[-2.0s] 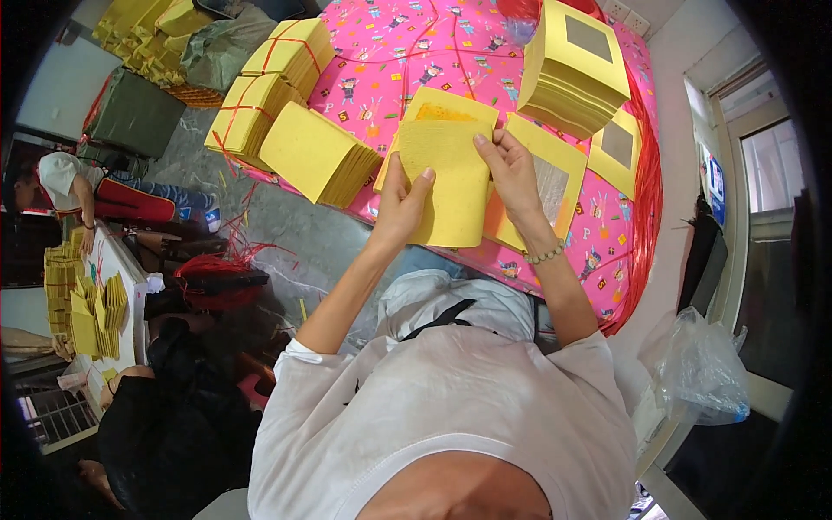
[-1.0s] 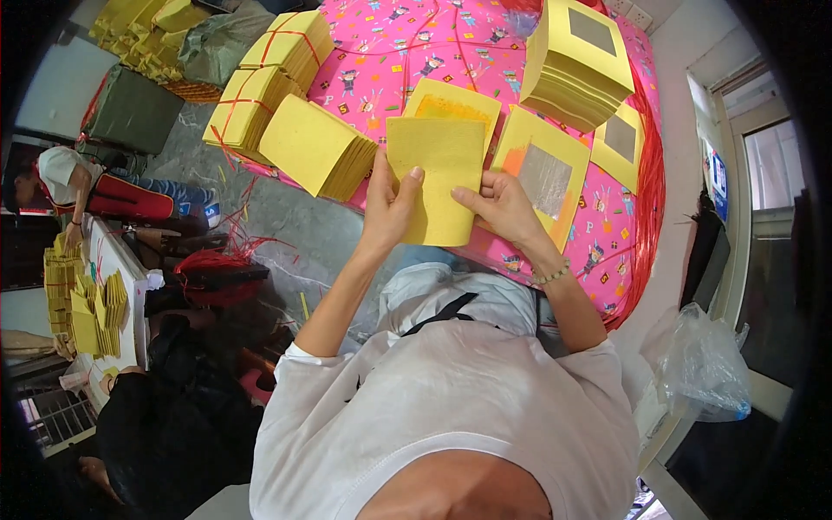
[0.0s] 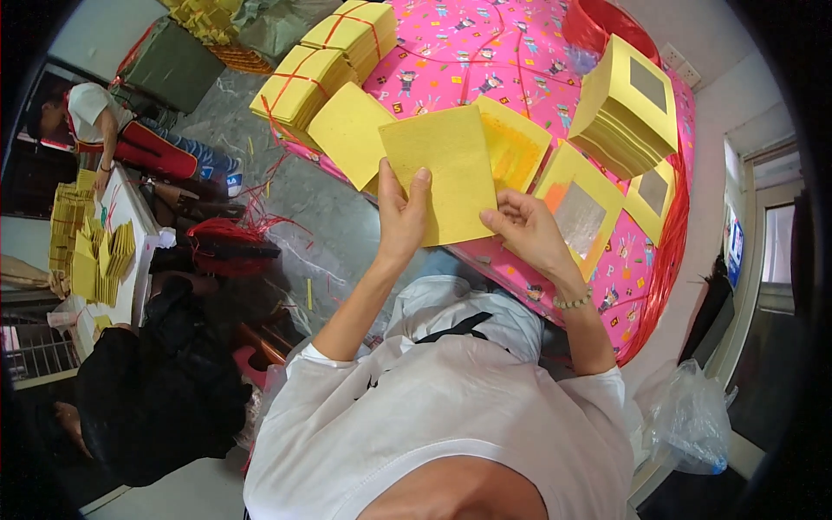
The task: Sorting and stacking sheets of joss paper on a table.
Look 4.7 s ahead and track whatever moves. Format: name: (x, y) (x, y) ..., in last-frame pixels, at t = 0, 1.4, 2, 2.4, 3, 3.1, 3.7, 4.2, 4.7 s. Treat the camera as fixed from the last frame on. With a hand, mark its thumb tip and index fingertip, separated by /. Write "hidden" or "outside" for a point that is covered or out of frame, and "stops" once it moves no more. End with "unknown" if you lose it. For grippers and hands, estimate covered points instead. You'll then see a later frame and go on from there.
folded yellow joss paper bunch: (439, 174) (364, 127) (384, 133) (396, 123) (394, 131) stops
left hand: (428, 168)/(418, 151) (355, 134)/(331, 129) (389, 122)/(381, 95) (382, 122)/(378, 95) (358, 112)/(349, 93) (356, 110)/(345, 89) (632, 251)/(655, 252) (696, 338)/(706, 329) (694, 330)/(695, 321)
right hand: (484, 214)/(481, 214) (398, 125)/(406, 116) (400, 128)/(411, 117) (397, 127)/(403, 113) (609, 214)/(615, 205) (647, 253)/(660, 246) (689, 347)/(707, 365) (697, 356)/(706, 369) (696, 356)/(707, 368)

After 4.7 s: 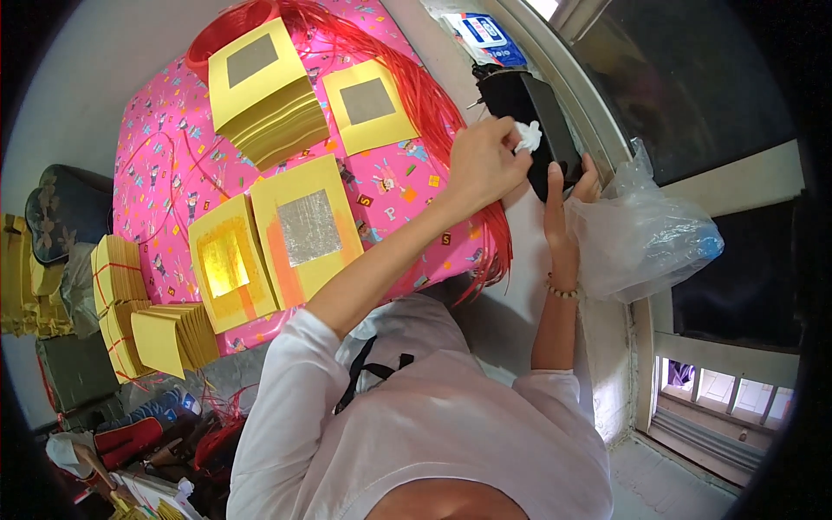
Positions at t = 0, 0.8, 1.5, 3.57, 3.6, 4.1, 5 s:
crumpled white tissue: (526, 136) (508, 221) outside (564, 425) (554, 455) (495, 160) hidden
left hand: (522, 153)/(514, 144) outside outside outside/(549, 512) outside/(543, 491) (470, 157)/(467, 145) (537, 147)/(523, 111)
right hand: (557, 166)/(587, 155) (599, 396)/(600, 385) outside (625, 463)/(638, 455) (627, 416)/(637, 408) (547, 174)/(583, 152) (552, 166)/(579, 148)

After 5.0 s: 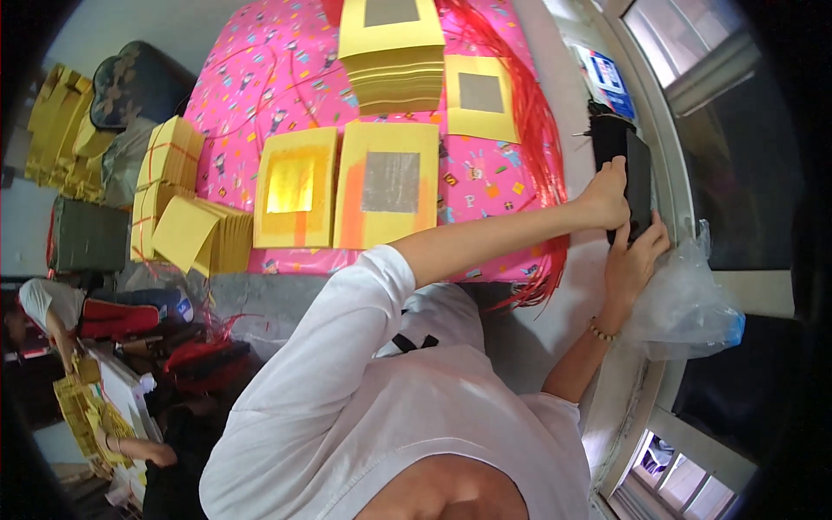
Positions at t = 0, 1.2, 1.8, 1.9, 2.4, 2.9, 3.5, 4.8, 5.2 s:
left hand: (619, 196)/(619, 160) (362, 251)/(343, 206) (363, 251)/(348, 213) (363, 250)/(352, 214) (362, 251)/(360, 232) (362, 250)/(361, 232) (360, 245)/(361, 233) (359, 231)/(358, 227) (358, 232)/(352, 227)
right hand: (628, 217)/(655, 211) (434, 252)/(440, 210) (435, 252)/(439, 214) (435, 252)/(440, 214) (431, 184)/(441, 154) (390, 134)/(393, 118) (428, 237)/(432, 225) (437, 233)/(439, 225) (434, 227)/(437, 216)

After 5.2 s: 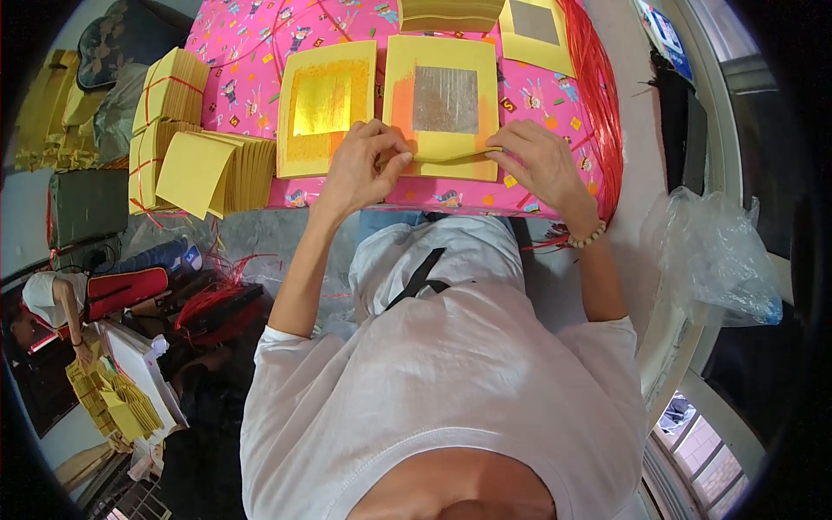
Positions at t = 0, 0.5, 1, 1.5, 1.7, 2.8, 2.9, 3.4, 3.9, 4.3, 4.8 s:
yellow silver-foil joss paper bunch: (443, 103) (443, 91) (434, 99) (446, 121) (474, 124) (472, 98) (473, 99) (478, 106) (480, 107) (484, 114) (475, 111)
left hand: (407, 158)/(398, 152) (416, 140)/(430, 117) (385, 115)/(383, 100) (389, 119)/(388, 103) (445, 123)/(443, 89) (459, 103)/(449, 68) (464, 102)/(454, 66) (457, 87)/(459, 70) (457, 93)/(458, 71) (458, 102)/(453, 81) (458, 92)/(453, 68)
right hand: (497, 157)/(500, 145) (492, 130)/(496, 96) (473, 101)/(506, 29) (491, 138)/(507, 44) (539, 104)/(466, 57) (485, 102)/(488, 71) (489, 97)/(489, 69) (496, 99)/(487, 81) (493, 105)/(490, 82) (491, 116)/(494, 82) (495, 96)/(486, 89)

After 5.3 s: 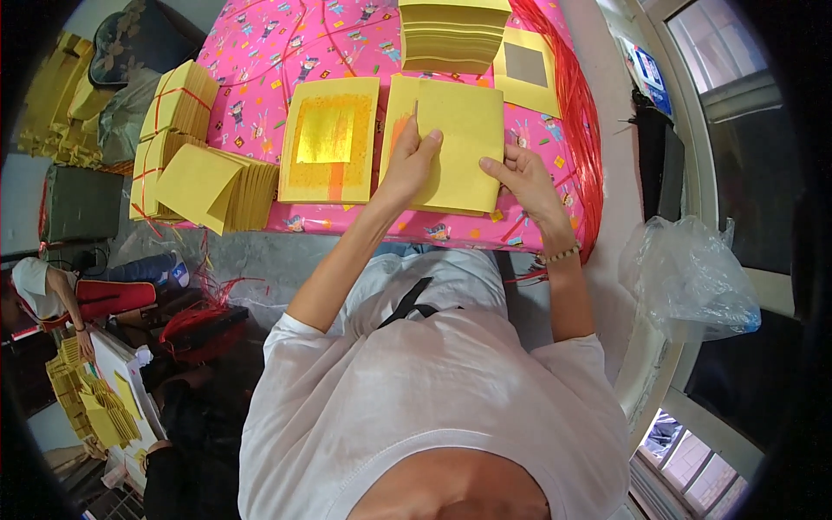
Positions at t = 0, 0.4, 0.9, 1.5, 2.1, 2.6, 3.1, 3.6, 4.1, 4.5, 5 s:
yellow silver-foil joss paper bunch: (458, 146) (464, 153) (475, 173) (488, 173) (499, 169) (541, 164) (539, 156) stops
yellow silver-foil joss paper bunch: (406, 120) (406, 120) (406, 120) (406, 120) (406, 120) (406, 120) (406, 120) (440, 138) stops
left hand: (439, 132)/(436, 109) (439, 143)/(435, 116) (445, 159)/(441, 130) (445, 154)/(445, 133) (457, 151)/(456, 134) (447, 176)/(441, 154) (437, 212)/(438, 188) (438, 201)/(437, 195) (438, 199)/(437, 194) (440, 200)/(436, 193) (444, 208)/(442, 185)
right hand: (483, 160)/(475, 152) (486, 155)/(476, 152) (506, 132)/(496, 136) (493, 192)/(482, 193) (502, 214)/(497, 210) (555, 185)/(549, 178) (525, 190)/(533, 174) (486, 201)/(486, 196) (485, 195)/(486, 195) (484, 195)/(485, 195) (483, 186)/(484, 186)

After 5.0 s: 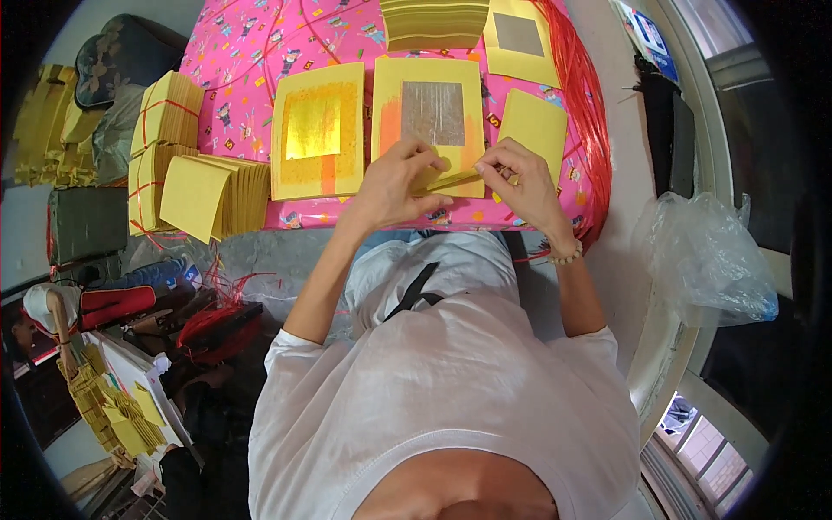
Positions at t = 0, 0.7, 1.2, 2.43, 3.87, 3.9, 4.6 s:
yellow silver-foil joss paper bunch: (430, 120) (461, 116) (452, 125) (476, 123) (484, 137) (484, 136) (473, 131)
left hand: (444, 193)/(441, 169) (419, 152)/(420, 141) (418, 134)/(404, 92) (456, 95)/(461, 101) (462, 114)/(463, 101) (461, 112)/(463, 100) (458, 108)/(456, 94)
right hand: (484, 167)/(485, 167) (458, 169)/(475, 88) (449, 171)/(460, 105) (493, 119)/(486, 101) (504, 125)/(492, 120) (505, 122)/(491, 118) (496, 113)/(480, 113)

